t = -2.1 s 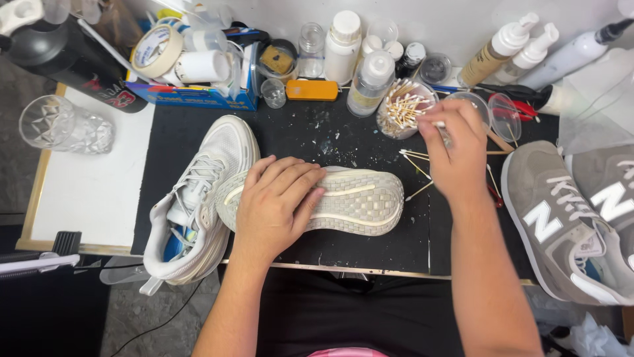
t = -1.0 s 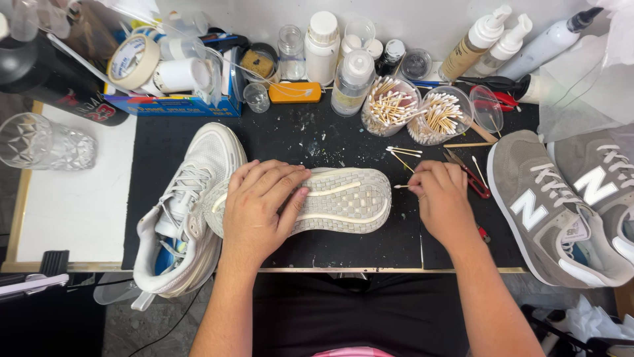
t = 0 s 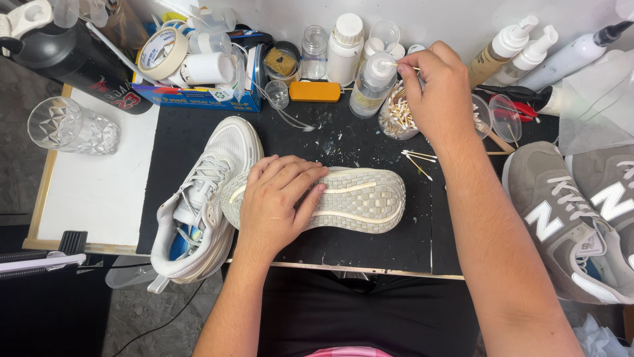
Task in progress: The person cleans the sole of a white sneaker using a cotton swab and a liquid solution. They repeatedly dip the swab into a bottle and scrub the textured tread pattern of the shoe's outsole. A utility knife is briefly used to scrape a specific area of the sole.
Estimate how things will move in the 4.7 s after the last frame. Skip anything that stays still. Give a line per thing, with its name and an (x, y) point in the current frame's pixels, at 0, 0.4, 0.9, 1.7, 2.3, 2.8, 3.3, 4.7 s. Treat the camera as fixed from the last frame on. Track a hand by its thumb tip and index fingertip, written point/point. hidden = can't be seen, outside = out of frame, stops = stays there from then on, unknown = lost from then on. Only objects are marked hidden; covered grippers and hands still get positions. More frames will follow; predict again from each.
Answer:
cotton swab: (407, 67) (391, 158) (374, 169) (365, 168) (416, 92) (410, 62) (363, 167) (367, 174)
right hand: (400, 67)/(404, 64) (380, 159)/(389, 159) (365, 172)/(372, 165) (352, 171)/(360, 166) (405, 90)/(415, 88) (402, 59)/(413, 58) (353, 174)/(358, 168) (356, 177)/(362, 175)

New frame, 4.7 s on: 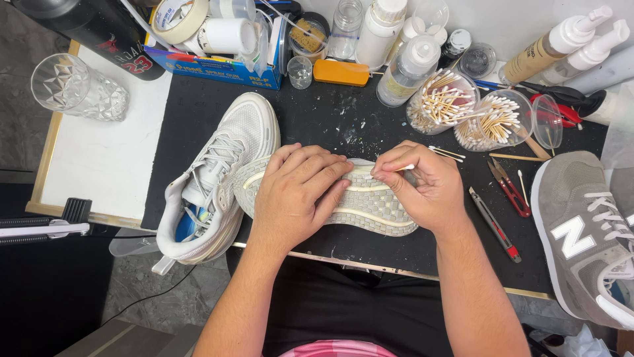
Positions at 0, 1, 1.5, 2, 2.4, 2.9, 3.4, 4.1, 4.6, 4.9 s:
cotton swab: (394, 172) (393, 171) (392, 174) (392, 191) (383, 205) (393, 193) (385, 196) (462, 79) (463, 68) (398, 184)
right hand: (379, 172)/(387, 171) (377, 170)/(388, 169) (378, 174)/(389, 173) (373, 189)/(386, 188) (367, 190)/(386, 204) (376, 186)/(391, 193) (371, 191)/(384, 197) (451, 73)/(463, 75) (448, 60)/(460, 62) (381, 182)/(392, 183)

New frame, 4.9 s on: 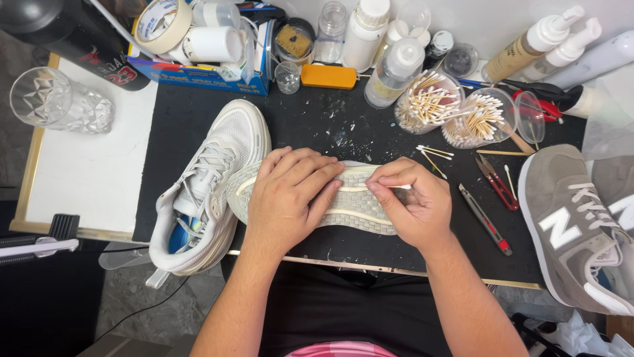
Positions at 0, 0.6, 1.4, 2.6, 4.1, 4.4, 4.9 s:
white sneaker with grey tread: (320, 195) (317, 194) (319, 195) (320, 195) (322, 202) (319, 202) (341, 203)
cotton swab: (388, 185) (380, 187) (381, 188) (383, 190) (409, 181) (415, 168) (443, 68)
left hand: (338, 184)/(340, 167) (339, 182)/(339, 167) (338, 183)/(340, 166) (339, 185)/(340, 168) (346, 216)/(338, 168) (301, 248)/(297, 156) (325, 245)/(318, 162)
right hand: (372, 184)/(383, 185) (364, 185)/(377, 186) (365, 182)/(380, 186) (366, 187)/(382, 190) (398, 178)/(412, 177) (409, 165)/(419, 165) (438, 64)/(449, 64)

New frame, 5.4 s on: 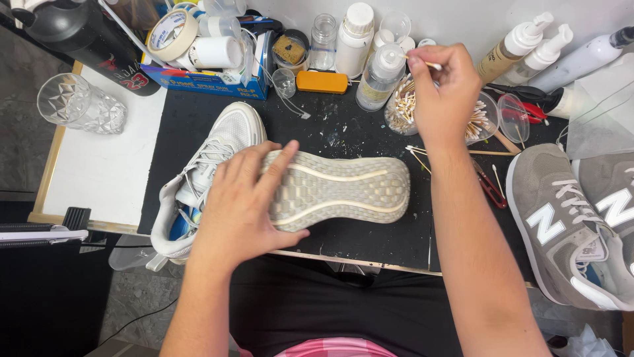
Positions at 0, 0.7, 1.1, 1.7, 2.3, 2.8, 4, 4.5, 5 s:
white sneaker with blue insole: (205, 177) (229, 168) (224, 197) stops
cotton swab: (421, 61) (393, 133) (394, 137) (376, 161) (374, 167) (368, 160) (369, 163) stops
left hand: (302, 236)/(293, 143) (224, 164)/(223, 155) (281, 155)/(278, 131) (330, 159)/(311, 145) stops
right hand: (414, 59)/(424, 58) (387, 132)/(397, 133) (388, 136)/(398, 135) (370, 161)/(378, 158) (364, 164)/(374, 163) (352, 162)/(356, 157) (357, 161)/(360, 159) stops

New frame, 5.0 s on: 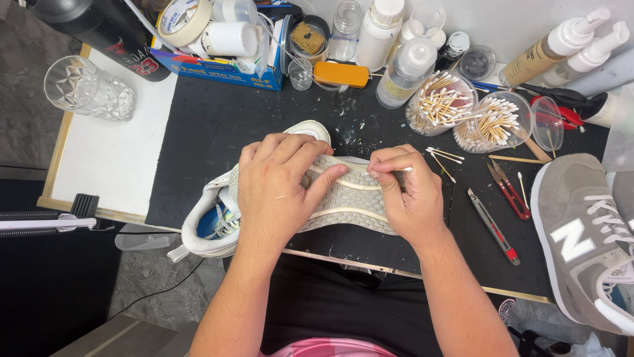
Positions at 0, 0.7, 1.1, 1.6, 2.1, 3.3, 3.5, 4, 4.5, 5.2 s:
cotton swab: (390, 172) (389, 180) (386, 187) (386, 187) (386, 183) (391, 183) (399, 179) (394, 185) (395, 187) (464, 197)
right hand: (373, 168)/(380, 166) (371, 177)/(378, 177) (367, 180)/(375, 179) (365, 180)/(375, 180) (368, 177)/(376, 176) (369, 181)/(380, 178) (380, 176)/(388, 173) (373, 181)/(384, 182) (377, 181)/(390, 179) (482, 225)/(495, 213)

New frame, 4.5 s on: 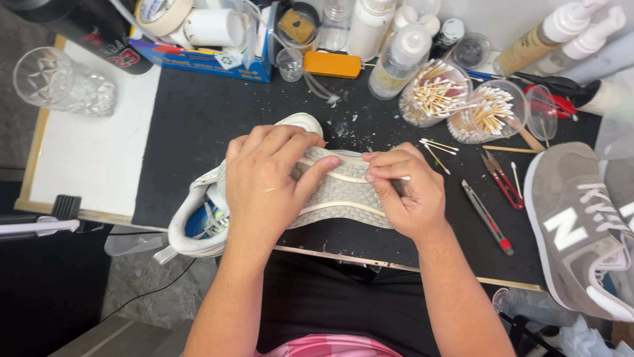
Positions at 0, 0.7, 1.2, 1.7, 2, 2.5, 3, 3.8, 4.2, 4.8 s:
cotton swab: (389, 178) (459, 187) stops
red and grey utility knife: (487, 217) (487, 210) (455, 218) (387, 210) (382, 210) (385, 209) (385, 209) (385, 209) (387, 209) (492, 196)
left hand: (338, 161)/(319, 144) (340, 161)/(319, 144) (336, 158)/(318, 141) (335, 158)/(316, 141) (336, 158)/(317, 141) (337, 159)/(317, 141) (337, 159)/(318, 143) (338, 159)/(319, 142) (338, 159)/(319, 142) (318, 144)/(315, 141)
right hand: (371, 173)/(384, 170) (477, 214)/(491, 202) (447, 218)/(445, 203) (375, 208)/(379, 182) (373, 209)/(376, 184) (375, 209)/(378, 185) (376, 208)/(378, 183) (374, 208)/(378, 182) (375, 208)/(377, 183) (478, 193)/(480, 169)

